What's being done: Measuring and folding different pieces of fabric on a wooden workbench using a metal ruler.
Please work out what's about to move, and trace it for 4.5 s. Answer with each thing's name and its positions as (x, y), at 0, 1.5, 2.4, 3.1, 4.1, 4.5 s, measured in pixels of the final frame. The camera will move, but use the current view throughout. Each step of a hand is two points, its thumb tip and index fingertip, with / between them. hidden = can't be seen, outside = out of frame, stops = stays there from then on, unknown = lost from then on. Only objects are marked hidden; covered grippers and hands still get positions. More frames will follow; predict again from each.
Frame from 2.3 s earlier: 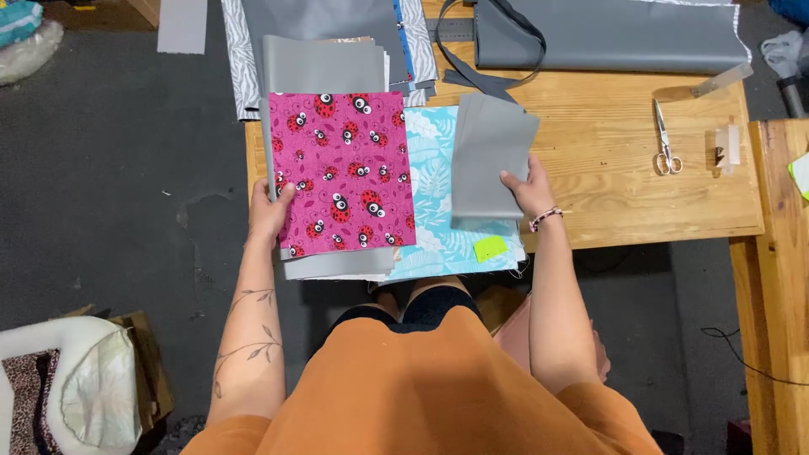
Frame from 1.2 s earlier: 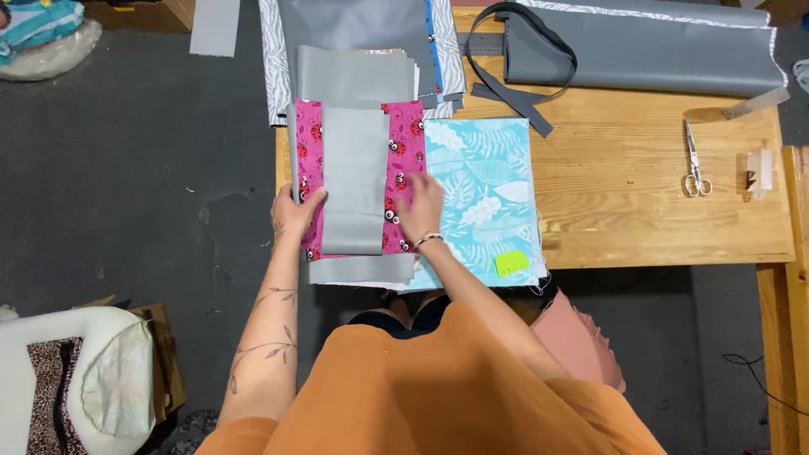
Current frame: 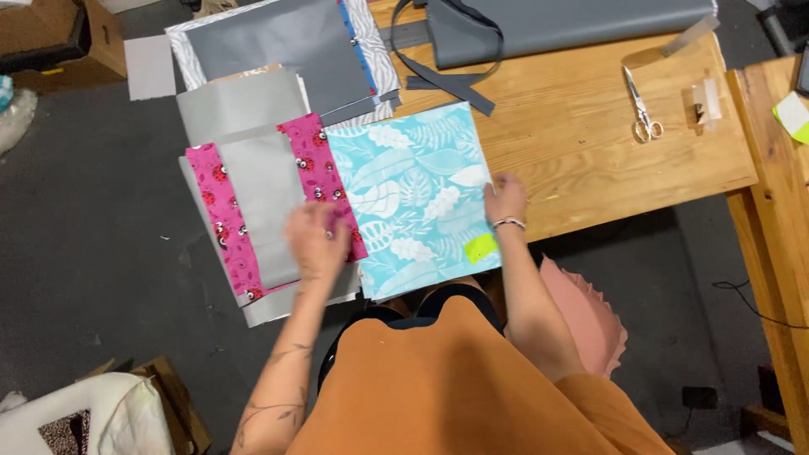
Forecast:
pink ladybug fabric stack: (274, 209) (357, 179) stops
turquoise leaf-print fabric stack: (413, 198) (468, 188) (467, 178) (447, 178) (448, 186) (451, 186)
left hand: (340, 222)/(334, 206) (454, 237)/(459, 239) (398, 206)/(396, 185) (368, 203)/(349, 198) (366, 216)/(356, 210) (385, 215)/(370, 207)
right hand: (488, 185)/(497, 177) (506, 179)/(498, 172) (510, 183)/(501, 174) (505, 185)/(505, 176) (499, 197)/(510, 181) (500, 193)/(508, 184)

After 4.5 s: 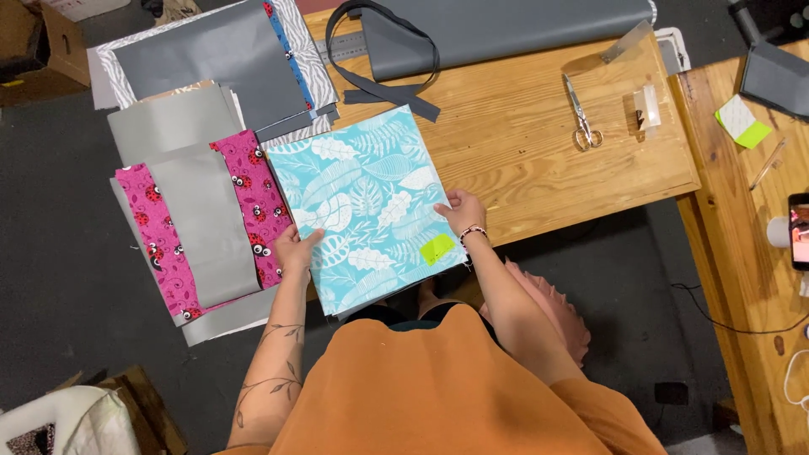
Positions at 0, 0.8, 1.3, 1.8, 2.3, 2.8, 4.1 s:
turquoise leaf-print fabric stack: (367, 209) (371, 211) (398, 204) (408, 211) (392, 219) stops
left hand: (323, 232)/(308, 224) (327, 230)/(310, 221) (353, 215)/(345, 205) (362, 215)/(353, 212) (344, 228)/(330, 218) (342, 234)/(330, 225) (344, 244)/(332, 238)
right hand: (437, 208)/(446, 197) (436, 213)/(447, 203) (460, 220)/(474, 217) (471, 231)/(484, 227) (454, 227)/(465, 220) (454, 219)/(468, 209) (449, 211)/(460, 203)

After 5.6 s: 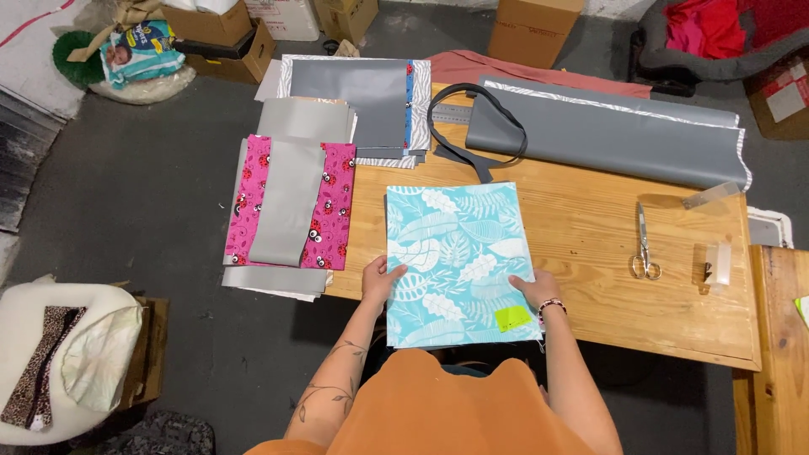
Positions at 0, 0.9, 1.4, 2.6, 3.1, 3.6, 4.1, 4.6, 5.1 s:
pink ladybug fabric stack: (291, 205) (291, 205) (291, 205) (291, 205) (285, 203) (281, 191) stops
turquoise leaf-print fabric stack: (460, 263) (460, 263) (459, 262) (464, 263) (472, 264) (529, 268) (544, 256) (547, 195) (534, 199)
left hand: (409, 266)/(399, 257) (396, 266)/(397, 257) (393, 263)/(395, 257) (364, 243)/(341, 224) (320, 245)/(319, 223) (436, 273)/(429, 263) (471, 275)/(469, 269) (475, 216)/(475, 210) (491, 205)/(489, 180)
right hand: (508, 279)/(520, 278) (508, 280)/(520, 279) (507, 280)/(519, 279) (511, 282)/(523, 283) (517, 284)/(529, 286) (580, 296)/(593, 300) (602, 294)/(621, 293) (596, 248)/(618, 243) (629, 273)/(640, 269)

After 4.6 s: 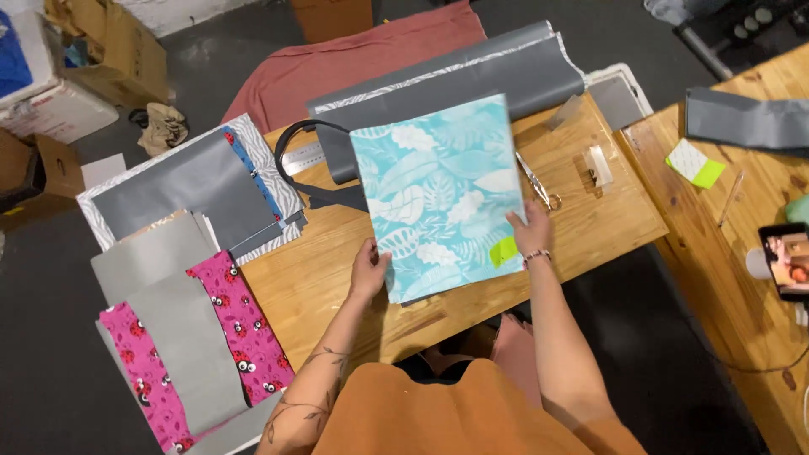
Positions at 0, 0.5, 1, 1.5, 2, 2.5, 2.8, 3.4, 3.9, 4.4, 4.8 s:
large gray fabric with zebra trim: (445, 86) (445, 86) (445, 86) (442, 91) (411, 113) (410, 113) (412, 114) (412, 107) (446, 92) (445, 99) (445, 99)
small dark gray strap piece: hidden hidden hidden hidden (554, 53) (545, 51) (545, 62) (594, 76) (694, 104) (681, 115) hidden
left hand: (389, 253)/(385, 245) (397, 242)/(381, 218) (522, 120)/(520, 100) (527, 101)/(516, 72) (485, 101)/(485, 112) (485, 100)/(477, 100) (484, 99)/(473, 98) (503, 95)/(496, 91) (538, 124)/(526, 88) (535, 118)/(539, 100) (449, 198)/(447, 183)
right hand: (505, 218)/(520, 201) (542, 220)/(548, 211) (592, 121)/(594, 118) (567, 47)/(573, 37) (552, 58)/(563, 49) (537, 75)/(559, 54) (537, 74)/(548, 64) (584, 82)/(590, 73) (679, 121)/(722, 101) (669, 125)/(694, 116) (551, 175)/(552, 168)

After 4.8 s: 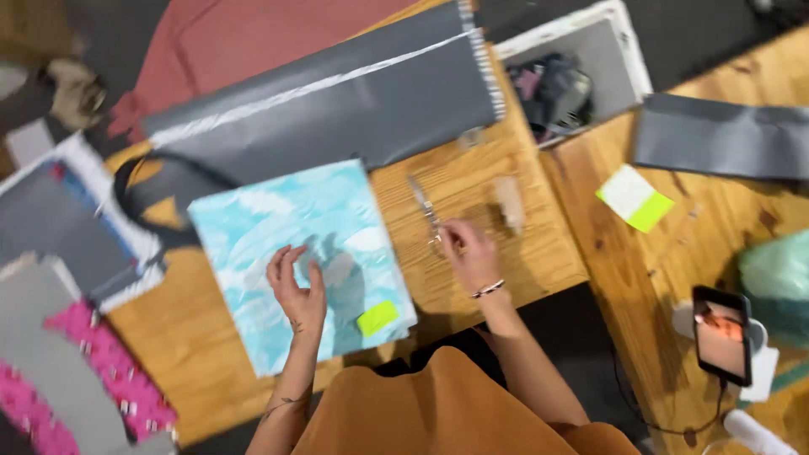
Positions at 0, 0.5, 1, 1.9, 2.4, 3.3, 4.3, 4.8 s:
turquoise leaf-print fabric stack: (303, 263) (318, 275) (318, 284) (325, 267) stops
left hand: (312, 263)/(304, 250) (268, 335)/(256, 321) (252, 367)/(228, 340) unknown
right hand: (441, 232)/(440, 226) (378, 268)/(399, 243) (375, 281)/(389, 250) (303, 339)/(311, 290) (302, 340)/(309, 292) (423, 313)/(428, 303) (421, 298)/(430, 285) (570, 267)/(571, 262)

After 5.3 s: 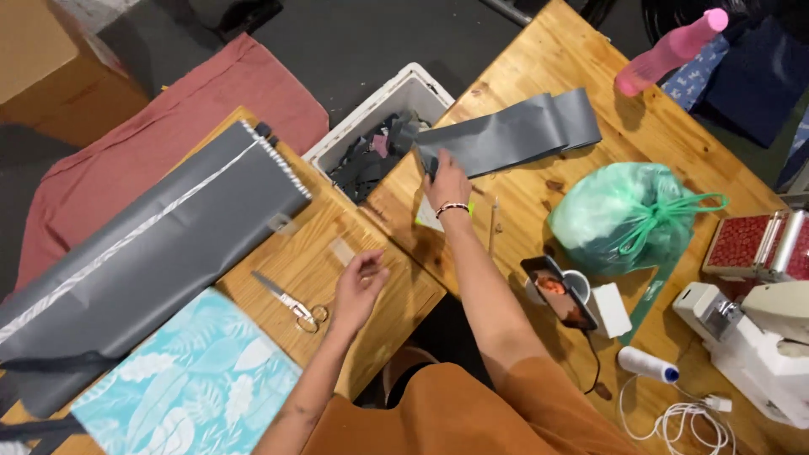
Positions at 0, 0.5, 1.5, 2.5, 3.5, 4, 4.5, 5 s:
long dark gray vinyl strips: (508, 134) (501, 138) (477, 136) outside outside (213, 424) (220, 417) (191, 444)
left hand: (386, 273)/(378, 252) (424, 155)/(412, 160) (387, 184)/(381, 152) outside outside outside (265, 438)/(236, 406) (162, 450)/(139, 440)
right hand: (426, 177)/(441, 152) (543, 129)/(564, 125) (541, 133)/(531, 128) outside (233, 411)/(234, 386) (343, 284)/(347, 261) (338, 283)/(340, 263) (241, 319)/(228, 307)

